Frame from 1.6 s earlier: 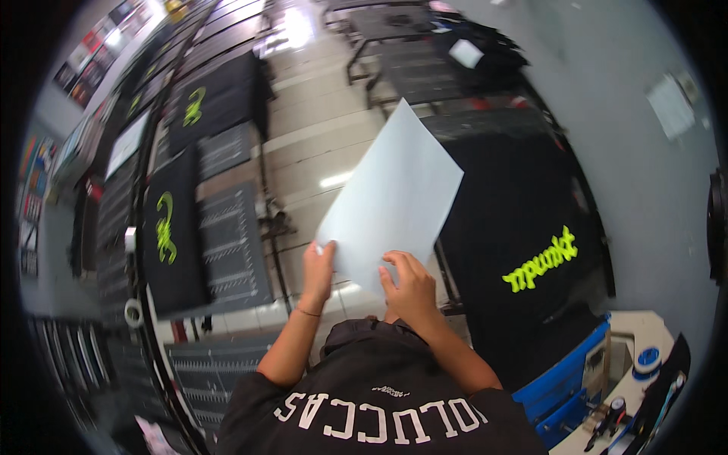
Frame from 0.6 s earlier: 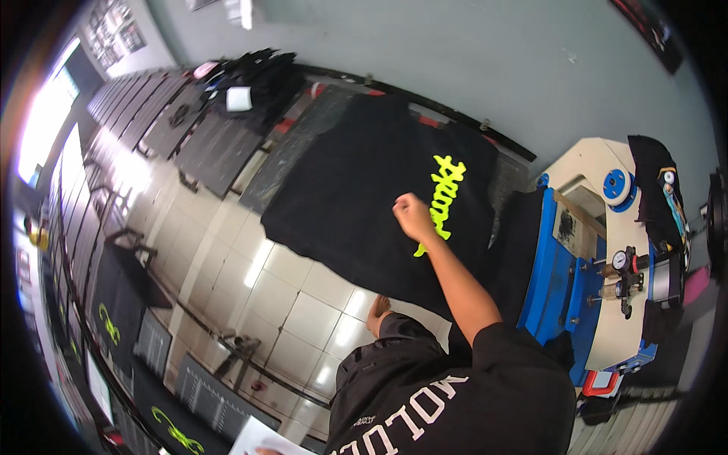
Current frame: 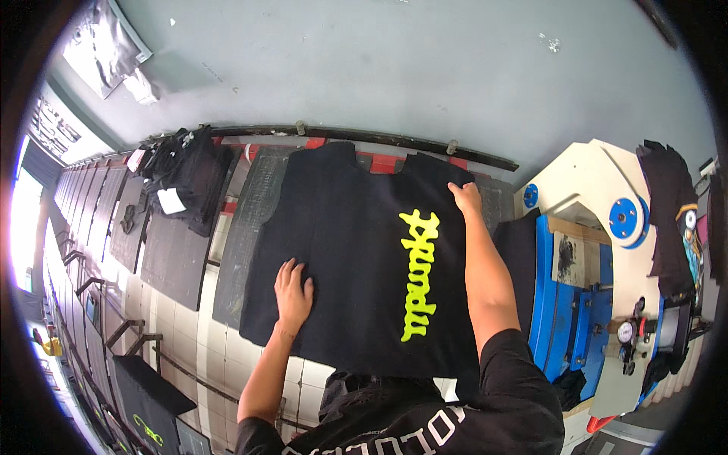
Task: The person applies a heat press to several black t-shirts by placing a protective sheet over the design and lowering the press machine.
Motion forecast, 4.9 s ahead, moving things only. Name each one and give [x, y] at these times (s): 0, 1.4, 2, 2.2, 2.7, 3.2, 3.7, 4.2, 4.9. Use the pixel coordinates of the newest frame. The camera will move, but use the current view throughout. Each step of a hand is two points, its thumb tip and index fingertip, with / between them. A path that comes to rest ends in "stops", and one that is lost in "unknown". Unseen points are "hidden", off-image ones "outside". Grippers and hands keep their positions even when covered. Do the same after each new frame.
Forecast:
black t-shirt with neon lettering: [364, 262] [374, 249] [373, 252] [372, 250] [374, 249] [369, 253] [362, 271] stops
left hand: [308, 281]/[302, 266] [331, 159]/[323, 151] [329, 166]/[320, 150] [325, 171]/[317, 157] [319, 201]/[333, 186] [341, 196]/[338, 173] [369, 185]/[358, 166] [418, 314]/[409, 285] [434, 374]/[430, 351]
right hand: [450, 185]/[466, 187] [460, 179]/[472, 174] [460, 183]/[474, 178] [457, 186]/[470, 179] [463, 190]/[471, 178] [470, 190]/[478, 190] [448, 198]/[460, 184] [460, 286]/[480, 272] [526, 427]/[532, 405]

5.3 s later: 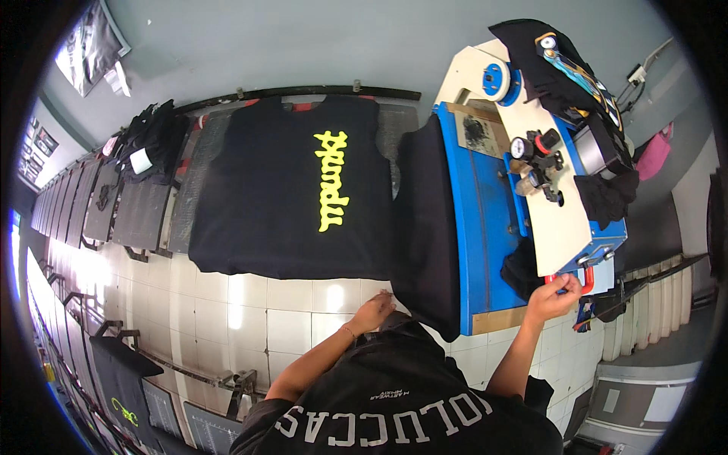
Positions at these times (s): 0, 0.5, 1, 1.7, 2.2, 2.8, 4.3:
black t-shirt with neon lettering: [427, 227] [427, 227] [427, 227] [427, 199] [408, 205] [354, 201] [223, 186]
white protective sheet: hidden [465, 212] [465, 212] [465, 212] [445, 197] hidden [264, 173]
blue and cream heat press head with red handle: [548, 182] [555, 187] [555, 176] [556, 174] [559, 167] stops
left hand: [394, 306]/[391, 294] [385, 298]/[386, 296] [352, 271]/[355, 270] [331, 247]/[334, 247] [334, 235]/[339, 232] [163, 143]/[179, 131] [190, 237]/[190, 247]
right hand: [566, 274]/[570, 276] [571, 257]/[574, 255] [560, 233]/[565, 232] [555, 225]/[566, 222] [495, 272]/[489, 276] [559, 113]/[546, 101] [343, 249]/[346, 252]

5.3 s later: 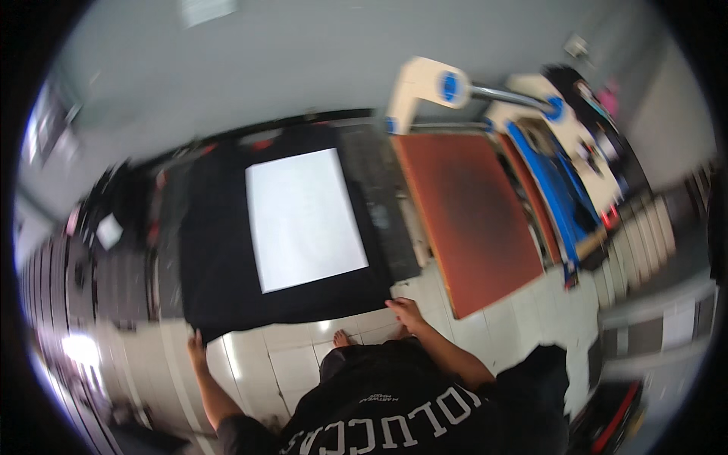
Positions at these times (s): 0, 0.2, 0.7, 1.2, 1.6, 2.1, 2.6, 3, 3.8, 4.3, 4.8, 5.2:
black t-shirt with neon lettering: [279, 233] [206, 267] stops
white protective sheet: [305, 220] [225, 255] stops
black t-shirt with neon lettering: [535, 381] [535, 381] [535, 381] [534, 421] [585, 369] [600, 345] [587, 315] [429, 241] [408, 247] [403, 245] [400, 255] [402, 256]
left hand: [199, 329]/[203, 339] [196, 334]/[194, 335] [459, 288]/[455, 290] [532, 375]/[534, 374] [563, 368]/[574, 375] [540, 371]/[550, 348] outside [289, 119]/[292, 116] [346, 220]/[332, 204] [348, 348]/[360, 343] [308, 372]/[314, 380] [363, 277]/[348, 263]
right hand: [388, 303]/[389, 308] [382, 321]/[382, 320] [542, 375]/[543, 374] outside [566, 406]/[566, 403] [623, 377]/[626, 374] [698, 233]/[701, 220] [537, 112]/[539, 109] [463, 190]/[470, 176] [515, 292]/[491, 300] [520, 313]/[513, 310] [520, 319]/[514, 319]

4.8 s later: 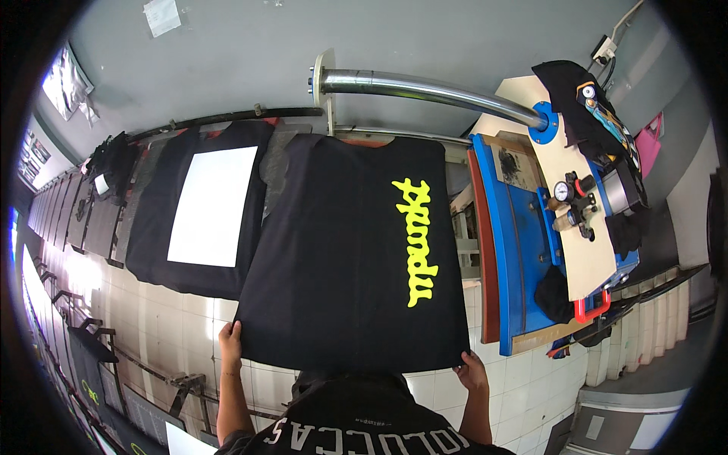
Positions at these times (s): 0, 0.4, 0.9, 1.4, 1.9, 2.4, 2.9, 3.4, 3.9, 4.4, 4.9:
white protective sheet: [188, 441] [188, 441] [188, 441] [188, 441] [188, 441] outside [230, 340] [376, 260] [399, 252] stops
left hand: [239, 323]/[242, 332] [298, 253]/[291, 237] [357, 171]/[346, 154] [355, 368]/[346, 342] [239, 433]/[224, 441] [199, 435]/[194, 441] [255, 312]/[245, 295] [421, 284]/[396, 251] [363, 317]/[351, 294] [366, 315]/[355, 291] [422, 314]/[410, 292]
right hand: [464, 351]/[459, 346] [468, 359]/[463, 357] [466, 364]/[461, 365] [376, 325]/[388, 298] [319, 377]/[305, 355] [316, 350]/[306, 335] [313, 372]/[310, 346] [429, 304]/[429, 300] [450, 295]/[456, 289] [571, 297]/[581, 296] [567, 307]/[579, 301]

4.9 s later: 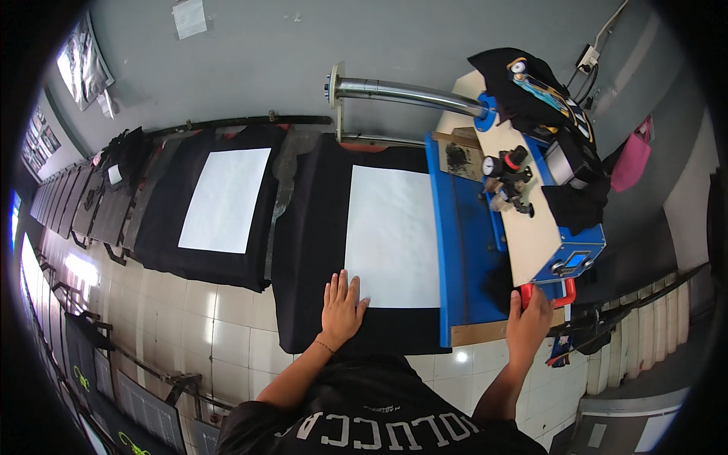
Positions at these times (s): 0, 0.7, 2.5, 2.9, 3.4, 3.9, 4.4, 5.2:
black t-shirt with neon lettering: [209, 207] [209, 207] [209, 207] [209, 207] [209, 207] [209, 207] [209, 207] [287, 188]
white protective sheet: [225, 200] [225, 200] [291, 184] [284, 159] [338, 124] [343, 70] [385, 198] [391, 253]
left hand: [366, 299]/[355, 278] [389, 300]/[383, 288] [258, 243]/[260, 244] [291, 241]/[280, 223] [317, 200]/[308, 180] [329, 171]/[323, 154] [327, 136]/[328, 126] [354, 130]/[354, 130]
right hand: [519, 292]/[535, 288] [569, 289]/[587, 267] [277, 253]/[281, 240] [330, 202]/[340, 211] [412, 123]/[419, 130] [436, 105]/[441, 103] [542, 221]/[562, 226] [549, 255]/[557, 268]

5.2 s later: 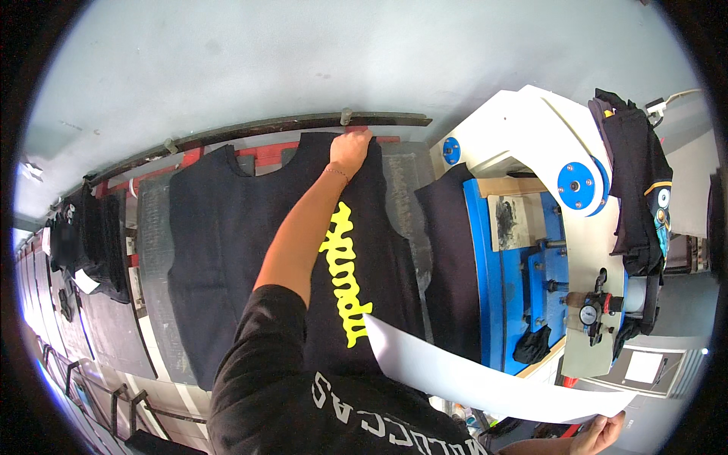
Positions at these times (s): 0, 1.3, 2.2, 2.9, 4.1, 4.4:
black t-shirt with neon lettering: [296, 256] [420, 369] stops
white protective sheet: [483, 381] [482, 453] outside hidden hidden hidden
black t-shirt with neon lettering: [449, 262] [449, 262] [449, 262] [433, 344] [399, 297] [401, 298]
blue and cream heat press head with red handle: [594, 298] [594, 298] [594, 298] [583, 309] stops
left hand: [364, 141]/[364, 140] [402, 360]/[402, 350] [407, 335]/[407, 326] [393, 380]/[392, 372] [397, 360]/[397, 351] [399, 359]/[399, 351]
right hand: [601, 413]/[601, 407] outside [559, 390]/[566, 382] [548, 372]/[557, 362] [552, 367]/[558, 361] [550, 365]/[557, 359]

